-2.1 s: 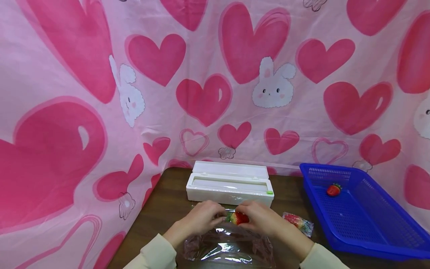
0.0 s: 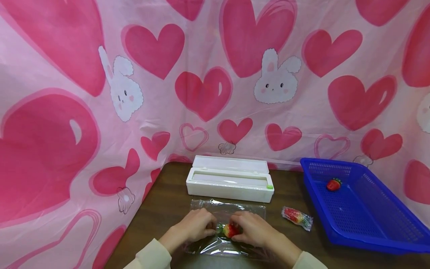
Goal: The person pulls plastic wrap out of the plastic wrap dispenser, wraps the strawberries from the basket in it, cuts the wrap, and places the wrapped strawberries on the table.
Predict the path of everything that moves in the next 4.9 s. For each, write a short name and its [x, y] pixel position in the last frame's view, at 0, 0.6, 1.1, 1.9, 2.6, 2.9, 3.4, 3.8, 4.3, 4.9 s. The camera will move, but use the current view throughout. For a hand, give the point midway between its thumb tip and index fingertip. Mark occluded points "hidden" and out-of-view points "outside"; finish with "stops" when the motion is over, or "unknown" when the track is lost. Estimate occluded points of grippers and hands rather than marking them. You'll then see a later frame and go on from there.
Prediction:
left hand: [214, 236] [191, 256] [185, 252] [188, 235] [190, 232] [190, 232] [205, 230] [208, 232] [195, 231] [210, 235]
right hand: [231, 236] [262, 262] [270, 260] [267, 238] [265, 240] [265, 239] [248, 235] [245, 232] [259, 234] [247, 234]

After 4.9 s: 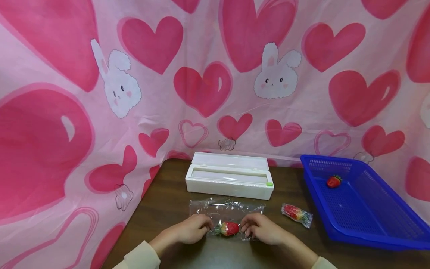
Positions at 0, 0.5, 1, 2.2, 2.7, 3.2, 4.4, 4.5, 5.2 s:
red strawberry with pale top: [228, 229] [228, 229] [228, 228] [228, 228] [228, 229] [229, 228] [231, 216] stops
left hand: [209, 232] [209, 232] [208, 231] [202, 240] [196, 233] [191, 229] [192, 214] [190, 212] [198, 212]
right hand: [246, 231] [248, 229] [249, 228] [261, 242] [263, 241] [265, 239] [264, 222] [264, 220] [261, 225]

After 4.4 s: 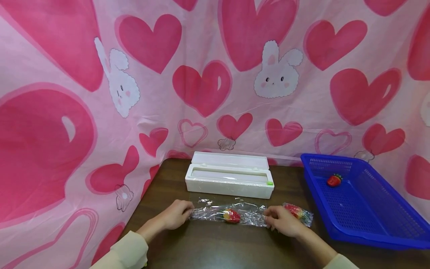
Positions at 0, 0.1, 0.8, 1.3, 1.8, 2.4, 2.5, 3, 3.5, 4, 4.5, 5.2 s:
left hand: [192, 214] [190, 212] [198, 212] [192, 223] [208, 216] [209, 223] [208, 223] [198, 222] [199, 225] [190, 225] [197, 224] [197, 208]
right hand: [264, 222] [265, 220] [261, 225] [264, 234] [250, 219] [244, 226] [247, 226] [257, 223] [256, 230] [263, 228] [260, 230] [259, 218]

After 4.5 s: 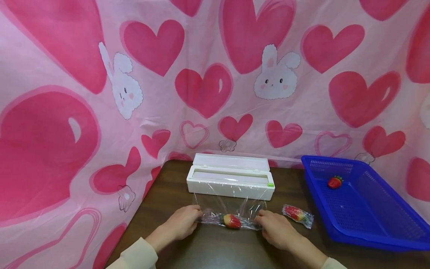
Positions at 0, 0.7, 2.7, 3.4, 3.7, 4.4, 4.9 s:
red strawberry with pale top: [232, 221] [231, 211] [233, 203] stops
clear plastic wrap sheet: [230, 216] [229, 209] [232, 202] stops
left hand: [199, 225] [198, 209] [188, 204] [241, 188] [262, 186] [273, 186] [270, 187]
right hand: [261, 231] [260, 219] [274, 204] [266, 185] [265, 186] [271, 191] [269, 190]

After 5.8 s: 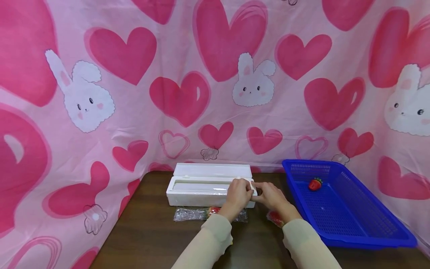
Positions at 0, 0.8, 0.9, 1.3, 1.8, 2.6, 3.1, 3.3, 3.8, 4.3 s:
left hand: [252, 194] [221, 192] [220, 192] [216, 192] [189, 191] [173, 194] [173, 194] [173, 194] [170, 192] [184, 227]
right hand: [250, 196] [249, 192] [249, 192] [249, 192] [249, 192] [250, 192] [250, 193] [250, 192] [251, 192] [243, 226]

